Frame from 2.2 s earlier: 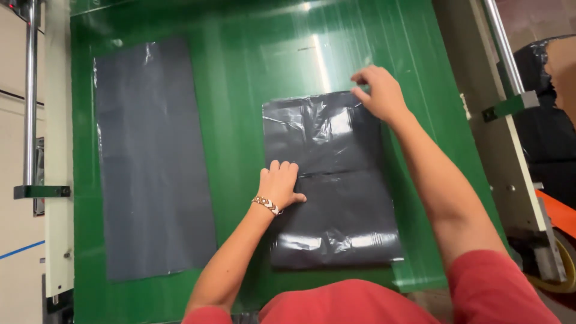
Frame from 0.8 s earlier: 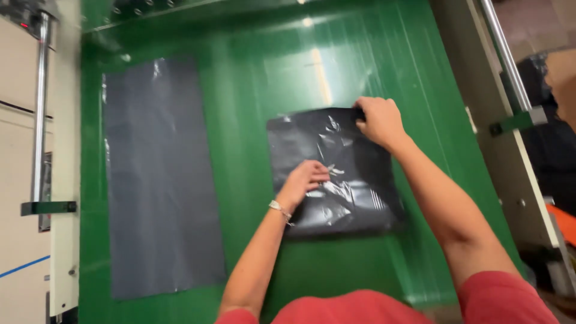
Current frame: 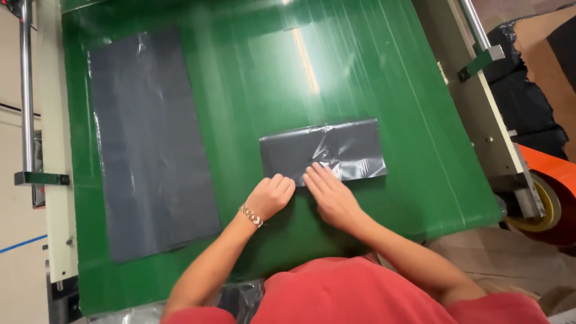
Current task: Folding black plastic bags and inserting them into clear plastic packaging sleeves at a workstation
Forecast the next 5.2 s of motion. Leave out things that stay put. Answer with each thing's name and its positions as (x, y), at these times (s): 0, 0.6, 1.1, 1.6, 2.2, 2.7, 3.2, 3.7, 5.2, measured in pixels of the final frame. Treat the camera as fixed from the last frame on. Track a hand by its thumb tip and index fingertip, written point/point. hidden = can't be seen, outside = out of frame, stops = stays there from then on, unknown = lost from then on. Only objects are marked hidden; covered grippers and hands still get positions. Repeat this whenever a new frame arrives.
black plastic bag: (322, 153) (340, 172) stops
black plastic bag: (151, 146) (151, 146) (151, 146) (147, 147) (177, 173) (222, 157) (228, 157) (218, 154) (219, 198)
left hand: (294, 189)/(291, 187) (322, 172)/(311, 170) (274, 215)/(249, 190) (201, 233)/(189, 220) (154, 283)/(158, 272) (136, 145)/(139, 147) (146, 144)/(146, 149) (178, 152)/(190, 146) (216, 248)/(209, 248)
right hand: (321, 194)/(308, 176) (359, 175)/(355, 178) (297, 203)/(296, 198) (209, 209)/(195, 197) (229, 245)/(227, 241) (225, 111)/(227, 104) (228, 98)/(231, 87) (207, 105)/(206, 94) (211, 252)/(194, 241)

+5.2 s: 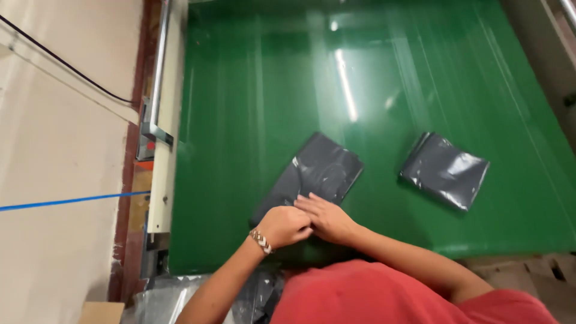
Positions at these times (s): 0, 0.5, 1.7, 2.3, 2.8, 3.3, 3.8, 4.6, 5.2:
black plastic bag: (445, 170) (445, 170) (457, 176) (448, 194) (349, 210) (366, 205) (362, 207) (354, 209) (351, 212)
black plastic bag: (311, 180) (328, 193) (456, 171) (444, 190) (349, 205) (369, 200) (367, 201) (359, 204) (356, 206)
left hand: (311, 224)/(302, 223) (301, 189)/(294, 190) (439, 151)/(422, 140) (448, 178)/(428, 163) (203, 303)/(204, 301) (189, 268)/(172, 270) (176, 279)/(178, 275) (203, 262)/(189, 254) (182, 287)/(183, 282)
right hand: (308, 226)/(295, 211) (346, 199)/(342, 201) (470, 174)/(499, 159) (443, 180)/(430, 160) (351, 197)/(353, 194) (369, 192)/(374, 189) (363, 193)/(367, 189) (356, 195)/(359, 190) (354, 199)/(355, 193)

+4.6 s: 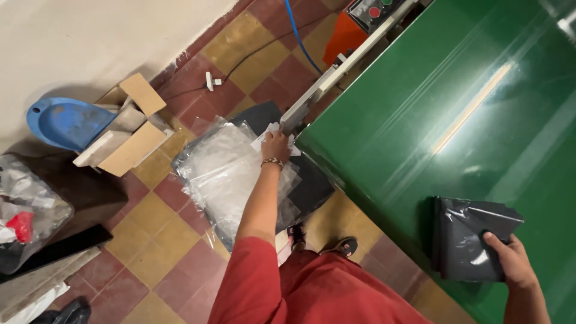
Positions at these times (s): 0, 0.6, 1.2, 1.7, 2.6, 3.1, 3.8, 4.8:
black plastic bag: (472, 240) (474, 241) (302, 313) outside (20, 222) (97, 23) outside outside
black plastic bag: (475, 240) (477, 240) (301, 311) outside (20, 223) (96, 25) outside outside
small white paper label: hidden (275, 151) (300, 301) outside (25, 216) (96, 17) outside outside
left hand: (287, 148)/(283, 131) (277, 155)/(280, 151) (295, 312)/(292, 299) outside outside (77, 50)/(93, 45) outside outside
right hand: (486, 233)/(487, 230) (488, 235)/(487, 231) (300, 280)/(292, 261) outside (42, 218)/(66, 186) (89, 19)/(115, 10) outside outside

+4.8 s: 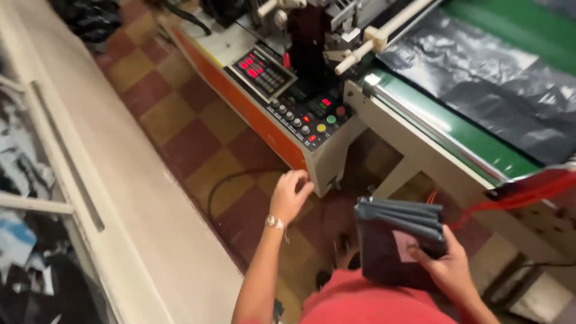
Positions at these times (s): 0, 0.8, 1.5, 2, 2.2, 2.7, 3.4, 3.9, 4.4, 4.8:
black plastic bag: (399, 243) (356, 165) (341, 159) (341, 156) (341, 155) (340, 153) (340, 151) (344, 165) (383, 299) outside
black plastic bag: (398, 248) (352, 167) (336, 161) (337, 157) (336, 156) (336, 154) (336, 152) (339, 166) (378, 299) outside
small white paper label: (406, 247) (357, 170) (340, 164) (340, 161) (340, 159) (339, 157) (339, 156) (344, 169) (384, 307) outside
left hand: (312, 187)/(307, 181) (306, 125)/(309, 107) (306, 129)/(313, 112) (313, 130)/(317, 115) (313, 130)/(317, 115) (313, 130)/(317, 114) (305, 126)/(310, 108) (307, 125)/(311, 108) (364, 232)/(373, 224) outside
right hand: (410, 250)/(420, 232) (358, 168)/(378, 165) (340, 163)/(360, 165) (340, 160)/(360, 161) (340, 159)/(360, 160) (339, 157)/(359, 158) (339, 155)/(359, 155) (343, 168)/(365, 171) (391, 311)/outside outside

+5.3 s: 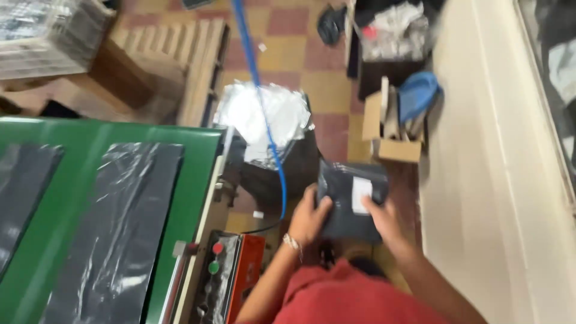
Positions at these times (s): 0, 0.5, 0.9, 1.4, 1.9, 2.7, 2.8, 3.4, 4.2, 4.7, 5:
black plastic bag: (351, 200) (351, 77) (345, 31) (264, 5) (195, 15) (139, 40) (135, 50) (93, 95) (65, 134) (60, 130) (77, 74)
black plastic bag: (351, 202) (351, 77) (345, 32) (264, 6) (196, 14) (140, 40) (135, 50) (94, 94) (67, 132) (61, 129) (78, 74)
small white paper label: (362, 195) (358, 72) (349, 25) outside (191, 11) (132, 39) (127, 50) (85, 94) (55, 135) (50, 130) (70, 72)
clear plastic sleeve: hidden (265, 126) (265, 126) (265, 126) (270, 130) (257, 96) (251, 82) (87, 179) (98, 188) (94, 183) (44, 121)
left hand: (328, 204)/(321, 192) (257, 118)/(256, 119) (269, 107)/(265, 115) (269, 104)/(264, 113) (245, 115)/(251, 123) (264, 87)/(265, 88) (253, 70)/(253, 71) (78, 172)/(79, 172) (101, 157)/(97, 166) (105, 154)/(107, 155) (50, 112)/(53, 110)
right hand: (361, 201)/(373, 203) (359, 69)/(363, 69) (349, 24)/(352, 20) outside (191, 7)/(188, 11) (132, 36)/(128, 45) (128, 44)/(124, 53) (82, 92)/(81, 99) (52, 132)/(55, 140) (48, 125)/(50, 133) (66, 69)/(66, 77)

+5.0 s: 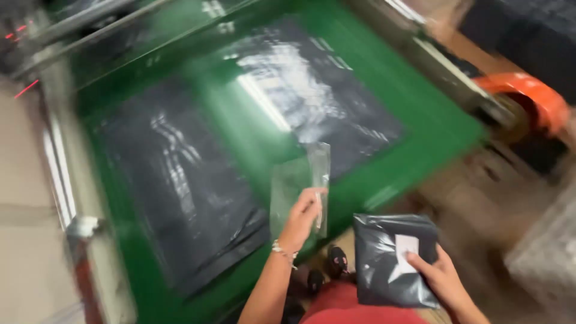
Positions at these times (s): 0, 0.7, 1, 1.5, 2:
black plastic bag: (396, 259) outside outside outside outside
black plastic bag: (396, 261) outside outside outside outside
small white paper label: (407, 253) outside outside outside outside
clear plastic sleeve: (301, 193) outside outside outside hidden
left hand: (318, 203)/(319, 209) outside outside outside outside
right hand: (409, 254)/(409, 239) outside outside outside outside

